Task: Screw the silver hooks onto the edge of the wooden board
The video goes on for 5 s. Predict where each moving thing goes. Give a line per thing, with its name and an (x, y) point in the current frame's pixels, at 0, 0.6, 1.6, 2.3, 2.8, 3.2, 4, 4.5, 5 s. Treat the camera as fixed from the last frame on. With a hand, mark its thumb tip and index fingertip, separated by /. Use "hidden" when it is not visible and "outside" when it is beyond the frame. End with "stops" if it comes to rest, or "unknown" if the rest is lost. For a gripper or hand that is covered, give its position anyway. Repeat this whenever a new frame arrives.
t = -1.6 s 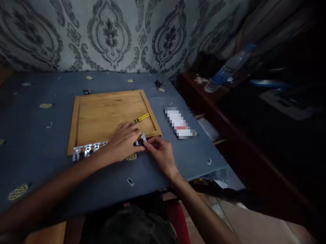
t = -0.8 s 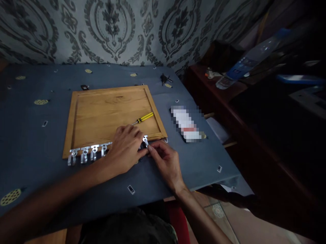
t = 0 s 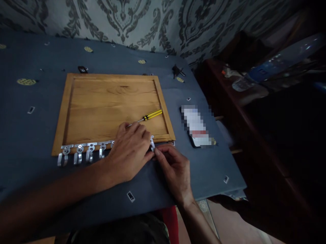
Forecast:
left hand: (152, 149)/(146, 142) (152, 149)/(147, 142) (153, 148)/(147, 142) (151, 149)/(146, 141) (151, 150)/(145, 141) (139, 130)/(141, 136) (142, 135)/(141, 142) (138, 127)/(139, 133) (77, 100)/(85, 101)
right hand: (155, 149)/(153, 155) (154, 149)/(153, 155) (158, 151)/(147, 141) (158, 150)/(148, 143) (159, 150)/(147, 143) (159, 151)/(148, 144) (158, 151)/(147, 143) (159, 151)/(148, 143) (160, 150)/(151, 145)

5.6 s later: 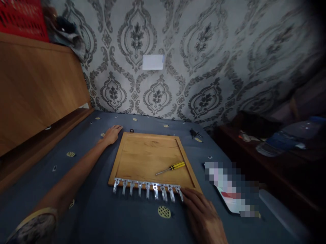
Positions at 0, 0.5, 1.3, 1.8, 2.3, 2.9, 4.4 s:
small screw: hidden hidden hidden (165, 166) (178, 184) stops
left hand: (116, 133)/(123, 129) (118, 133)/(118, 137) (115, 134)/(114, 136) (163, 164)/(162, 166) (174, 183)/(175, 186) (173, 181)/(175, 186) (176, 183)/(175, 183)

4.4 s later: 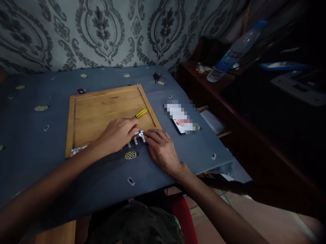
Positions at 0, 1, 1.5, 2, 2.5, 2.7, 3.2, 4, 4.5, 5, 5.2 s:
yellow-handled screwdriver: (140, 114) (140, 114) (140, 114) (140, 114) (140, 114) (140, 114) (140, 114) (140, 117) (150, 104) (154, 115) (154, 115)
left hand: (137, 129)/(137, 129) (144, 140)/(137, 136) (144, 142)/(139, 135) (144, 141)/(138, 138) stops
right hand: (148, 141)/(140, 138) (148, 141)/(140, 137) (145, 132)/(141, 130) (139, 133)/(139, 133) (139, 134)/(139, 134) (140, 134)/(138, 134) (140, 133)/(139, 132) (136, 111)/(138, 114) (153, 98)/(166, 102) (159, 106)/(160, 96) (158, 107)/(160, 96)

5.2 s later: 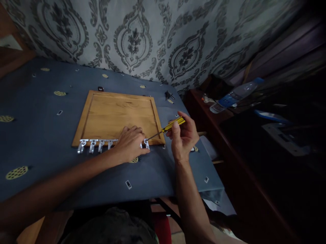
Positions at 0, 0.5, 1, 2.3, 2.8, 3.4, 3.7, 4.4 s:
yellow-handled screwdriver: (168, 127) (166, 127) (165, 131) (162, 128) stops
right hand: (174, 122)/(176, 113) (171, 122)/(174, 114) (162, 129)/(169, 119) (159, 127)/(164, 127) (158, 128)/(162, 127) (161, 125)/(167, 127) (160, 126)/(165, 127) (158, 126)/(166, 128)

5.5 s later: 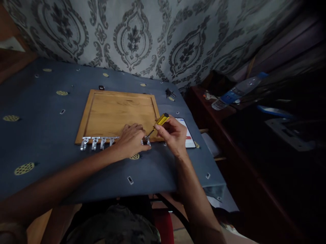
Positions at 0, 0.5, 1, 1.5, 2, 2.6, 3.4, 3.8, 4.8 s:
yellow-handled screwdriver: (159, 125) (159, 125) (160, 121) (152, 117) (157, 118) (160, 121) (160, 136) stops
right hand: (152, 126)/(157, 125) (149, 125)/(154, 124) (157, 123)/(160, 108) (150, 119)/(150, 108) (150, 120)/(160, 116) (155, 118)/(166, 120) (153, 132)/(156, 133) stops

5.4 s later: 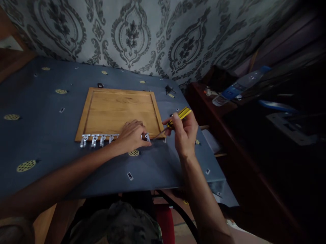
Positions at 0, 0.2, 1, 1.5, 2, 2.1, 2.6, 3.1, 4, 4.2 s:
yellow-handled screwdriver: (174, 120) (167, 120) (164, 120) (156, 119) (160, 119) (161, 118) (160, 122) (159, 120) (160, 117) (161, 117)
right hand: (171, 113)/(174, 119) (162, 114)/(167, 118) (156, 116)/(164, 120) (148, 122)/(148, 117) (149, 119)/(156, 120) (150, 117)/(158, 120) (151, 125)/(153, 125) (152, 122)/(158, 98) (148, 117)/(159, 116) (152, 118)/(156, 117)

